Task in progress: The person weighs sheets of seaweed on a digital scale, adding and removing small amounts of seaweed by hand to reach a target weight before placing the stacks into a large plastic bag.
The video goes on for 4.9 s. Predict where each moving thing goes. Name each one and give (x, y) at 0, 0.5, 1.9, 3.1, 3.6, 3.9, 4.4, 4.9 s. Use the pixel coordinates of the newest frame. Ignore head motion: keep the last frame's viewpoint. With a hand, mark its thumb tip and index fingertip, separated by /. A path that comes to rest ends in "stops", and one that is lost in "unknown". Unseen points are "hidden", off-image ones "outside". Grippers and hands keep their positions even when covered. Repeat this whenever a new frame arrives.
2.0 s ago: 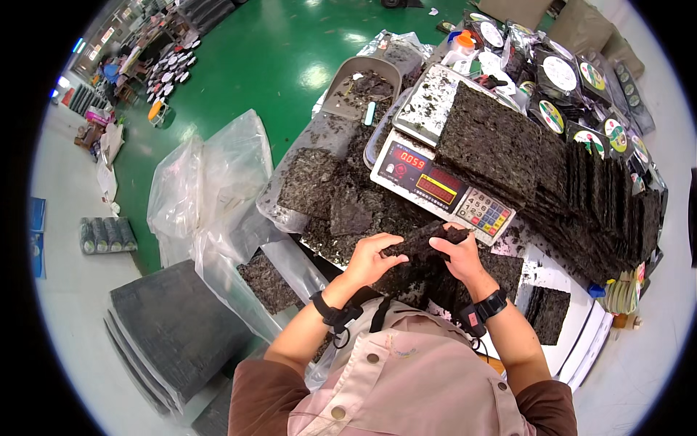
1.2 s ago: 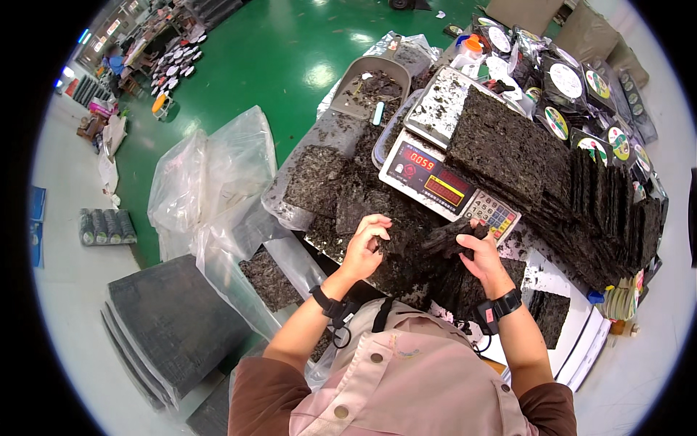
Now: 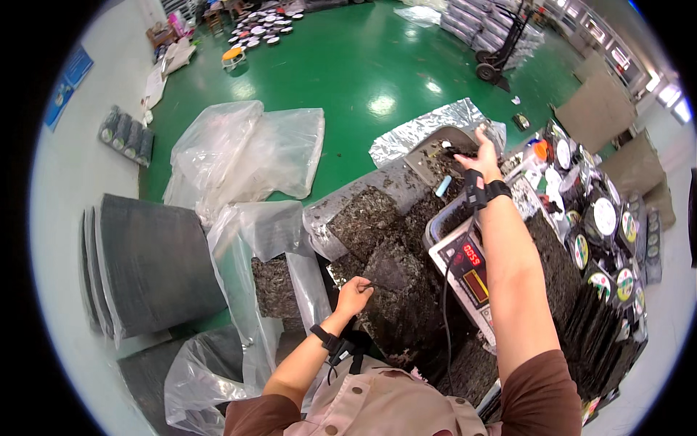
torn seaweed piece: (388, 267) (388, 267) (412, 303) (397, 306) (404, 304) (394, 303) (410, 314) (421, 319)
left hand: (372, 290)/(367, 284) (379, 278)/(363, 266) (410, 318)/(416, 309) (397, 313)/(400, 306) (413, 312)/(413, 306) (401, 301)/(406, 300) (407, 298)/(412, 303) (422, 307)/(425, 314)
right hand: (477, 128)/(471, 135) (515, 132)/(511, 135) (424, 329)/(441, 309) (447, 309)/(448, 311) (419, 321)/(434, 321) (450, 305)/(452, 301) (420, 324)/(422, 318) (419, 331)/(433, 322)

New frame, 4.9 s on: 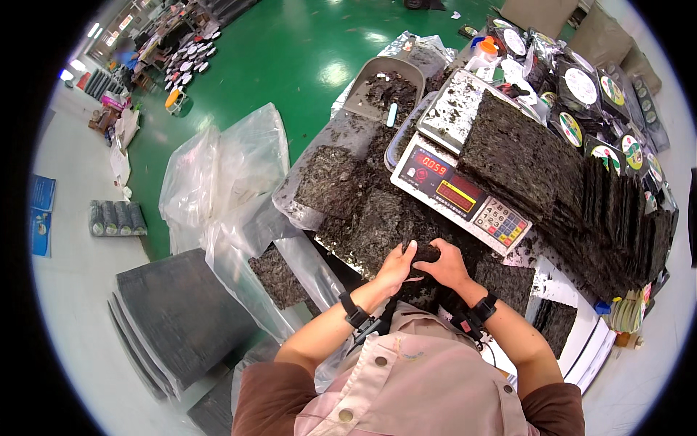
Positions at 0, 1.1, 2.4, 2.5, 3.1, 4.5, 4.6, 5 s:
torn seaweed piece: (421, 254) (423, 261) (435, 245) (433, 246) (400, 238) hidden hidden hidden
left hand: (411, 241)/(420, 247) (415, 243)/(418, 242) (433, 254)/(422, 227) (432, 254)/(422, 226) (399, 241)/(390, 215) (360, 222)/(355, 216) (370, 230)/(357, 218) (380, 225)/(368, 213)
right hand: (417, 266)/(430, 252) (424, 266)/(429, 249) (445, 233)/(437, 232) (446, 233)/(437, 232) (447, 231)/(448, 242) (445, 263)/(448, 259) (446, 263)/(448, 258) (456, 262)/(458, 259)

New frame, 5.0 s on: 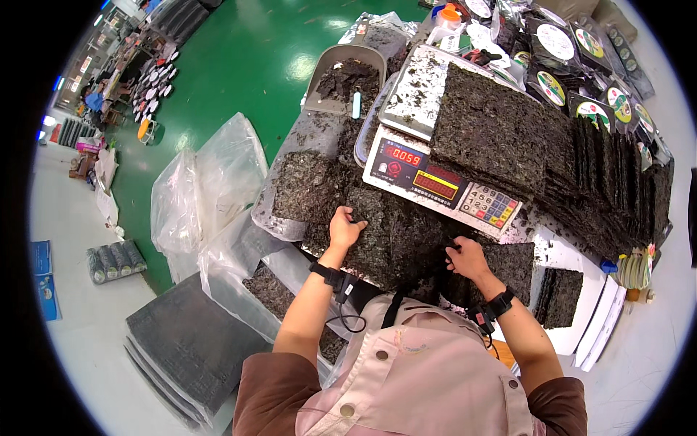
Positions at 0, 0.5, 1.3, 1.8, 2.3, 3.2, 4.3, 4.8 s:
small dark seaweed scrap: hidden hidden hidden (415, 224) (428, 241) (423, 265) hidden hidden
thin seaweed sheet: (370, 231) (370, 231) (370, 231) (370, 231) (370, 231) (370, 231) (335, 234) (398, 248)
left hand: (365, 223)/(351, 213) (326, 155)/(325, 155) (394, 295)/(395, 285) (396, 287)/(397, 268) (416, 248)/(412, 238) (413, 252)/(415, 255) (316, 239)/(309, 234) (378, 238)/(377, 241)
right hand: (449, 249)/(451, 246) (441, 257)/(444, 256) (412, 225)/(410, 206) (427, 231)/(426, 221) (439, 247)/(439, 240) (430, 265)/(428, 259) (437, 252)/(438, 244) (436, 268)/(439, 255)

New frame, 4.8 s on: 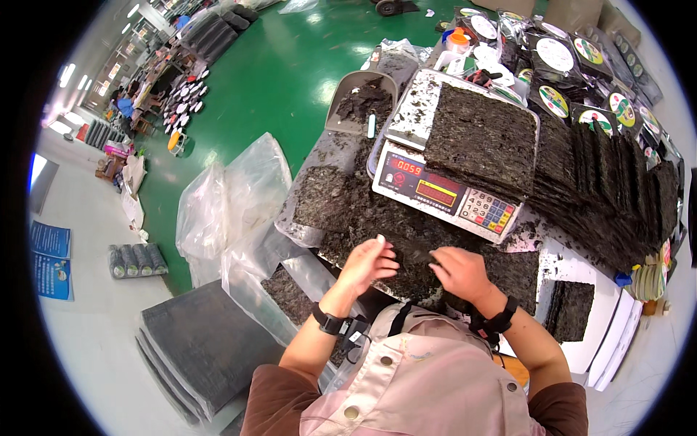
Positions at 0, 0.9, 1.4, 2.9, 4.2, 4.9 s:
thin seaweed sheet: (397, 245) (470, 266) (487, 148) hidden hidden hidden
square seaweed sheet: hidden hidden hidden (418, 262) (415, 260) (485, 130)
left hand: (383, 240)/(384, 245) (394, 222)/(386, 208) (437, 154)/(446, 130) (409, 260)/(395, 250) (399, 255)/(394, 251) (438, 168)/(446, 137)
right hand: (434, 267)/(436, 254) (519, 276)/(517, 271) (528, 273)/(526, 262) (430, 259)/(440, 232) (440, 257)/(446, 242) (535, 166)/(533, 159)

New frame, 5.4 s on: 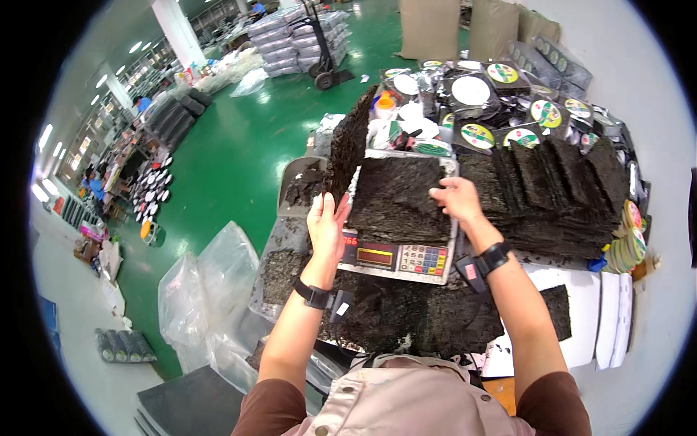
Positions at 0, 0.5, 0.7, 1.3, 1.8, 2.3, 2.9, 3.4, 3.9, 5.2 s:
stack of seaweed sheets: (399, 201) (399, 201) (399, 201) (400, 197) (407, 180) (405, 171) (401, 194) stops
square seaweed sheet: (347, 147) (304, 131) (331, 131) (400, 190) hidden hidden hidden hidden hidden hidden
left hand: (322, 197)/(330, 193) (296, 191)/(303, 188) (315, 191)/(320, 181) (357, 197)/(354, 191) (374, 209)/(361, 172) (380, 190)/(367, 166) (339, 190)/(336, 191) (393, 346)/(397, 338) (352, 286)/(348, 298) (335, 234)/(331, 231)
right hand: (431, 189)/(438, 183) (441, 182)/(440, 180) (438, 196)/(442, 192) (442, 186)/(451, 190) (432, 203)/(450, 161) (433, 194)/(444, 161) (463, 195)/(465, 197) (456, 281)/(458, 279) (445, 284)/(447, 283) (395, 290)/(400, 279)

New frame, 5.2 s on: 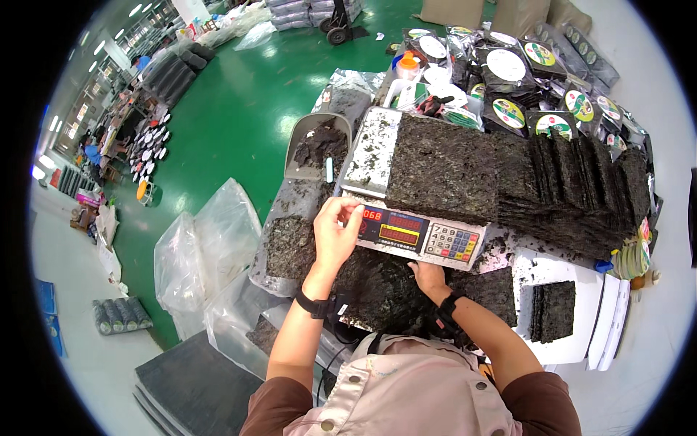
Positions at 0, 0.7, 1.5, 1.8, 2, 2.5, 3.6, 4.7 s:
stack of seaweed sheets: (443, 169) (443, 169) (443, 169) (443, 169) (444, 169) (502, 162) (510, 161) (437, 164)
square seaweed sheet: hidden (444, 125) (448, 162) hidden hidden hidden hidden hidden
left hand: (361, 209)/(357, 204) (395, 165)/(393, 149) (408, 206)/(414, 179) (385, 166)/(380, 154) (405, 164)/(401, 156) (408, 195)/(396, 165) (430, 228)/(444, 195) (335, 210)/(331, 224)
right hand: (412, 267)/(418, 256) (476, 210)/(468, 219) (505, 219)/(496, 229) (506, 201)/(505, 201) (487, 165)/(492, 172) (550, 173)/(532, 173) (556, 179)/(539, 174) (502, 167)/(501, 170)

